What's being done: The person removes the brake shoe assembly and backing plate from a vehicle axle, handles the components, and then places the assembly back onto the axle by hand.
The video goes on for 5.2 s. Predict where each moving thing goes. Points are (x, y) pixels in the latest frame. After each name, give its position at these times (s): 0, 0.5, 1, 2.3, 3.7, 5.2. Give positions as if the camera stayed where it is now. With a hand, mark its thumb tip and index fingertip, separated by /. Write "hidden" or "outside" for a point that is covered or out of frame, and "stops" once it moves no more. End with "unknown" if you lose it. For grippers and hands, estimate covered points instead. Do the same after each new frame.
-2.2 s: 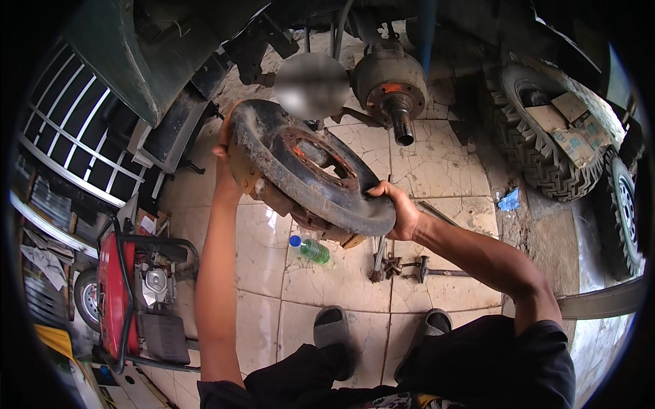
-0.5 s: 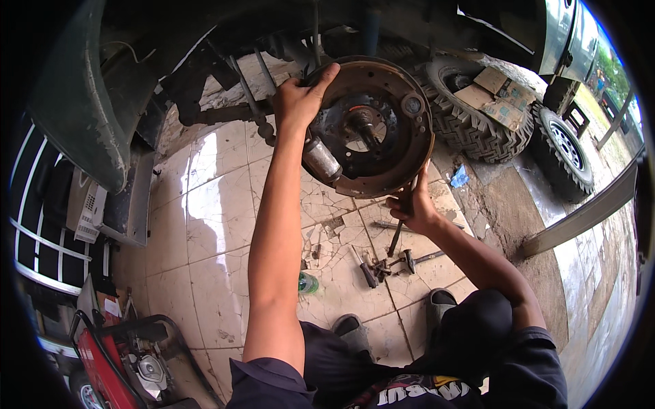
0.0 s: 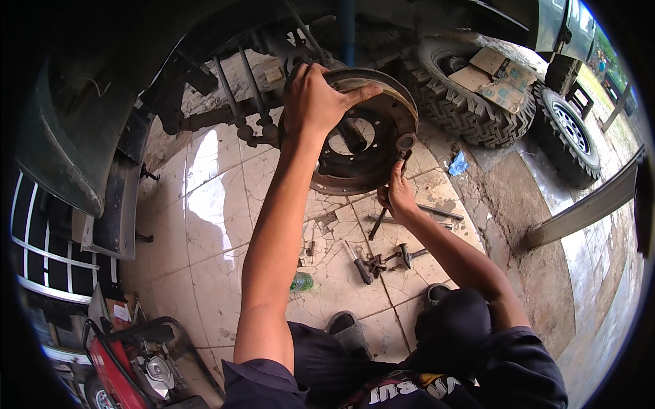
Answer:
rusty brake backing plate with shoes: (351, 133) (340, 120) (333, 114) (335, 117) (333, 106) (334, 111)
slim dark metal wrench: (385, 210) (369, 199) (363, 187) (399, 117) (387, 141) (415, 143)
left hand: (378, 94)/(328, 72) (380, 96)/(334, 66) (370, 90)/(328, 64) (258, 149)/(272, 151) (289, 105)/(278, 121) (299, 118)/(269, 109)
right hand: (399, 160)/(384, 179) (375, 148)/(359, 163) (366, 137)/(352, 154) (356, 101)/(365, 73) (378, 99)/(383, 96) (374, 105)/(383, 93)

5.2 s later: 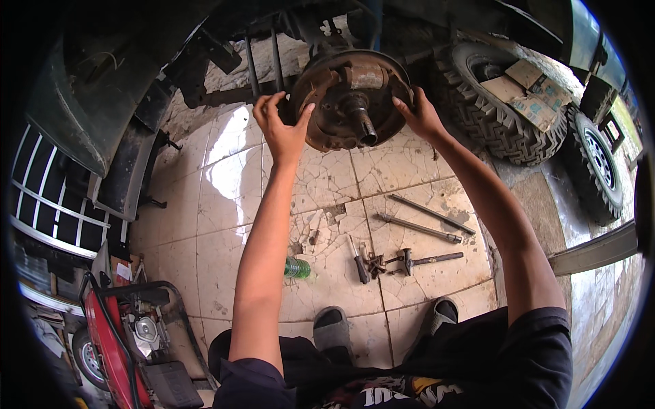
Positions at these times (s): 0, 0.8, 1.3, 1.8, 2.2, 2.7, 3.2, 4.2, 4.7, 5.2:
rusty brake backing plate with shoes: (351, 101) (353, 100) (347, 102) (349, 101) (349, 101) (348, 101) (349, 106) (357, 125) (357, 123) (353, 112)
left hand: (313, 105)/(284, 93) (309, 96)/(295, 95) (305, 106)/(289, 103) (307, 101)/(292, 98) (306, 104)/(290, 100) (308, 97)/(301, 96) (308, 103)/(297, 102) (315, 126)/(306, 119) (317, 123)/(305, 115) (317, 110)/(304, 108)
right hand: (394, 100)/(406, 89) (391, 98)/(405, 81) (384, 91)/(400, 67) (388, 94)/(404, 72) (388, 93)/(404, 70) (384, 93)/(402, 76) (387, 104)/(407, 86) (392, 121)/(413, 103) (393, 119)/(413, 100) (391, 108)/(408, 88)

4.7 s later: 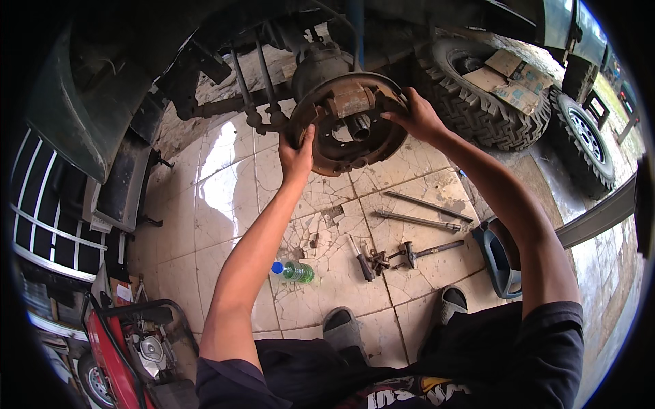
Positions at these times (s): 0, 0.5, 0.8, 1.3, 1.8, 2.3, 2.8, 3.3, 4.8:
rusty brake backing plate with shoes: (349, 123) (345, 113) (343, 108) (344, 108) (346, 119) (343, 145) (303, 154) (296, 155) (310, 177)
slim dark metal wrench: hidden hidden hidden hidden hidden hidden (329, 207) (384, 157) (415, 209)
left hand: (312, 125)/(299, 120) (311, 113)/(297, 113) (309, 109)/(294, 110) (312, 111)/(297, 111) (301, 117)/(294, 117) (287, 146)/(296, 145) (273, 142)/(305, 126) (255, 134)/(298, 118) (241, 158)/(268, 144)
right hand: (384, 116)/(401, 97) (380, 106)/(395, 86) (377, 102)/(392, 83) (379, 102)/(393, 83) (383, 114)/(403, 93) (367, 139)/(392, 111) (315, 215)/(338, 166) (338, 202)/(342, 142) (390, 176)/(390, 175)

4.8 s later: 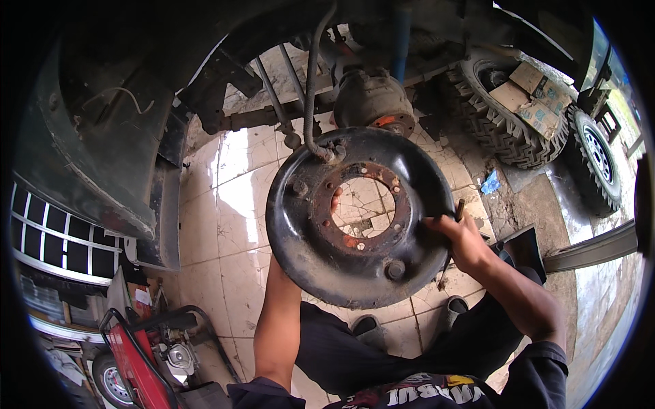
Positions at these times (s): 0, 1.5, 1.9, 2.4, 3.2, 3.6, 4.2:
rusty brake backing plate with shoes: (361, 215) (402, 189) (398, 188) (395, 192) (387, 201) (381, 188) (379, 212)
slim dark metal wrench: (451, 245) (483, 206) (477, 203) (476, 194) (475, 207) (466, 201) (480, 249)
left hand: (293, 196)/(315, 176) (305, 164)/(339, 153) (297, 167)/(336, 156) (296, 174)/(331, 166) (289, 195)/(313, 180) (274, 180)/(313, 164) (282, 186)/(314, 179)
right hand: (434, 217)/(430, 210) (462, 187)/(462, 173) (456, 176)/(451, 167) (454, 175)/(448, 179) (465, 180)/(451, 182) (462, 157)/(448, 138) (453, 222)/(471, 167)

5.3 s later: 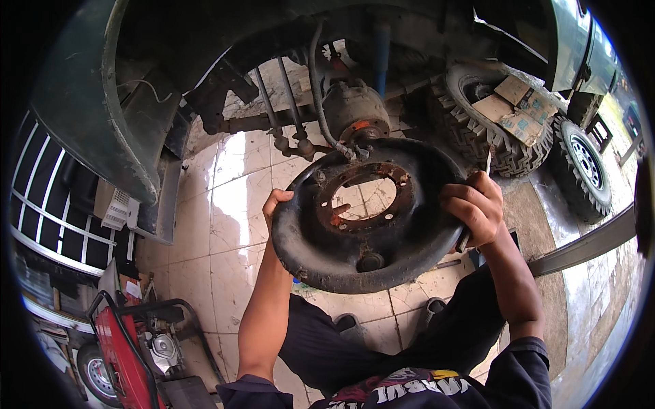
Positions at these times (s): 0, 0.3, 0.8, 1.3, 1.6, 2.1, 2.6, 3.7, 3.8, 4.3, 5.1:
rusty brake backing plate with shoes: (368, 212) (374, 203) (365, 133) (366, 130) (365, 131) (362, 115) (349, 101) (343, 100) (343, 100) (341, 100) (349, 100)
slim dark metal wrench: (475, 204) (482, 181) (491, 143) (444, 171) (441, 179) (433, 149) (418, 128) (403, 137) (402, 137) (400, 134) (413, 132)
left hand: (287, 187)/(315, 183) (277, 183)/(308, 179) (284, 161)/(298, 142) (277, 141)/(297, 136) (315, 125)/(309, 123) (307, 108)/(308, 111) (299, 91)/(300, 94) (295, 88)/(295, 96) (299, 89)/(297, 97) (303, 100)/(287, 113) (346, 71)/(333, 56)
right hand: (442, 229)/(447, 201) (443, 215)/(459, 171) (461, 141)/(456, 116) (437, 108)/(423, 117) (425, 111)/(421, 125) (412, 96)/(417, 98) (398, 74)/(400, 79) (390, 84)/(400, 98) (391, 85)/(401, 98) (397, 79)/(387, 101) (387, 83)/(395, 87)

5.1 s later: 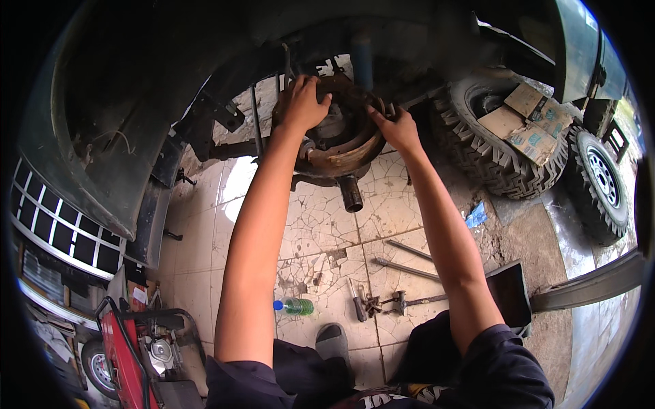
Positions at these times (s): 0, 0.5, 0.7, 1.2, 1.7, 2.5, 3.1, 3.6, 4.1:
rusty brake backing plate with shoes: (333, 126) (328, 129) (332, 128) (330, 124) (316, 119) (298, 195) (298, 213) (305, 235) (295, 222)
slim dark metal wrench: (404, 158) (401, 160) (400, 161) (397, 157) (393, 160) (369, 259) (388, 249) (379, 216) (381, 185)
left hand: (328, 95)/(315, 79) (320, 94)/(302, 76) (300, 109)/(280, 108) (295, 118)/(290, 123) (273, 116)/(273, 119) (246, 165)/(247, 145) (255, 178)/(257, 148) (296, 231)/(283, 185) (206, 198)/(242, 200)
right hand: (372, 106)/(385, 109) (373, 112)/(385, 117) (380, 112)/(384, 120) (378, 111)/(382, 118) (373, 95)/(383, 115) (345, 215)/(355, 228) (403, 214)/(370, 198) (330, 217)/(347, 215) (337, 173)/(335, 188)

